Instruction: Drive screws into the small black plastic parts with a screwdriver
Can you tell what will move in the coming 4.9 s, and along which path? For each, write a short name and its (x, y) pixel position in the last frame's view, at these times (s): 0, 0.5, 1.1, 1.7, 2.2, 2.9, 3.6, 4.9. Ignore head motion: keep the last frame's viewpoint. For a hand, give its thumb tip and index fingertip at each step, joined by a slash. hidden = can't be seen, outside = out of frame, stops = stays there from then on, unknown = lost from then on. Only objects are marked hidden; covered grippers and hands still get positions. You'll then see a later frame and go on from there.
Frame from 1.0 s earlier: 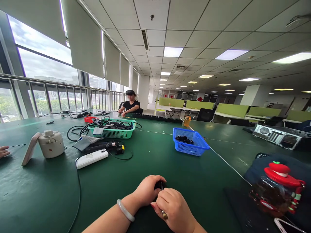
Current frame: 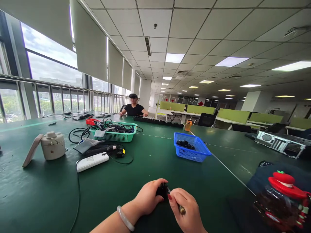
screwdriver with clear handle: (177, 203) (184, 192) (183, 190) (184, 191) (174, 187) (182, 188) (173, 188) (171, 188)
left hand: (160, 199)/(167, 183) (160, 200)/(166, 182) (162, 200)/(169, 186) (161, 200)/(168, 184) (161, 203)/(168, 189) (161, 191)/(168, 184) (155, 183)/(157, 186) (165, 203)/(168, 194)
right hand: (171, 194)/(171, 206) (185, 181)/(181, 194) (181, 178)/(180, 191) (182, 180)/(181, 193) (172, 184)/(172, 182) (186, 186)/(184, 183) (175, 184)/(172, 179) (172, 186)/(169, 182)

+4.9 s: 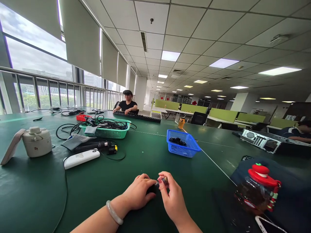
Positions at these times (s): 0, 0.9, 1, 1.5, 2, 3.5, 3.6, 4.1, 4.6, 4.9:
screwdriver with clear handle: (161, 182) (160, 183) (158, 183) (174, 175) (173, 176) (165, 215) (166, 213) (172, 197) stops
small black plastic knob: (162, 188) (162, 188) (162, 188) (162, 188) (162, 188) (152, 192) (153, 193) hidden hidden hidden
left hand: (155, 197)/(158, 188) (139, 186)/(150, 171) (139, 183)/(148, 169) (137, 178)/(147, 171) (136, 174)/(144, 173) (151, 179)/(152, 180) (154, 183)/(154, 182) (139, 176)/(135, 174) (103, 155)/(95, 157) (107, 158)/(101, 157)
right hand: (161, 180)/(158, 177) (161, 182)/(157, 176) (159, 183)/(155, 178) (179, 174)/(178, 168) (178, 174)/(176, 167) (160, 193)/(154, 189) (161, 193)/(156, 187) (168, 180)/(165, 176) (167, 178)/(166, 174) (168, 177)/(167, 174)

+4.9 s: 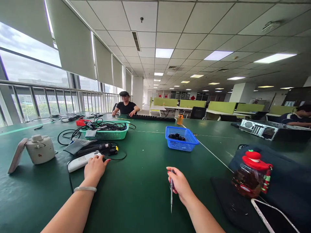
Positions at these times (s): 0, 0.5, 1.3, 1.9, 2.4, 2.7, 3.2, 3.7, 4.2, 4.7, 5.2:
screwdriver with clear handle: (172, 188) (171, 189) (171, 188) (170, 183) (180, 171) (177, 173) (174, 172) (174, 172) (177, 171) stops
black plastic square bracket: hidden hidden hidden hidden (152, 178) (153, 176) (152, 176) (154, 180) (156, 182) stops
left hand: (108, 159)/(102, 159) (108, 158)/(102, 158) (111, 162)/(108, 160) (158, 185)/(161, 181) (151, 182)/(156, 175) (150, 179)/(156, 171) (144, 173)/(150, 165) (151, 181)/(159, 169) (160, 190)/(161, 175) (162, 184)/(164, 180) (161, 183)/(164, 176)
right hand: (167, 171)/(166, 169) (168, 172)/(166, 169) (168, 172)/(167, 170) (171, 168)/(171, 168) (181, 163)/(186, 161) (177, 163)/(181, 160) (175, 163)/(178, 161) (175, 164)/(178, 161) (179, 164)/(182, 160) stops

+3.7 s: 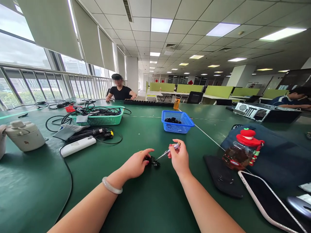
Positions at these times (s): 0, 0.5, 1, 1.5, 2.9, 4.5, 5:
black plastic square bracket: (148, 160) (151, 161) (153, 160) (152, 160) hidden (97, 147) (97, 146)
left hand: (146, 161)/(153, 150) (155, 168)/(156, 155) (157, 163)/(159, 159) (156, 162)/(158, 156) (99, 146)/(97, 139) (92, 148)/(96, 141) (87, 155)/(98, 144)

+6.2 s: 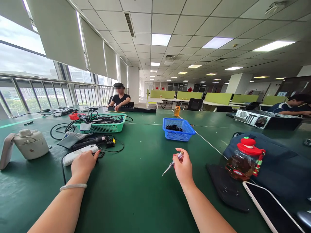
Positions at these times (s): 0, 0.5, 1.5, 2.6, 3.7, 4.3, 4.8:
left hand: (99, 151)/(92, 156) (97, 152)/(93, 156) (99, 155)/(99, 153) (108, 157)/(118, 150) (95, 149)/(97, 148) (94, 157)/(102, 145) (93, 160)/(103, 149)

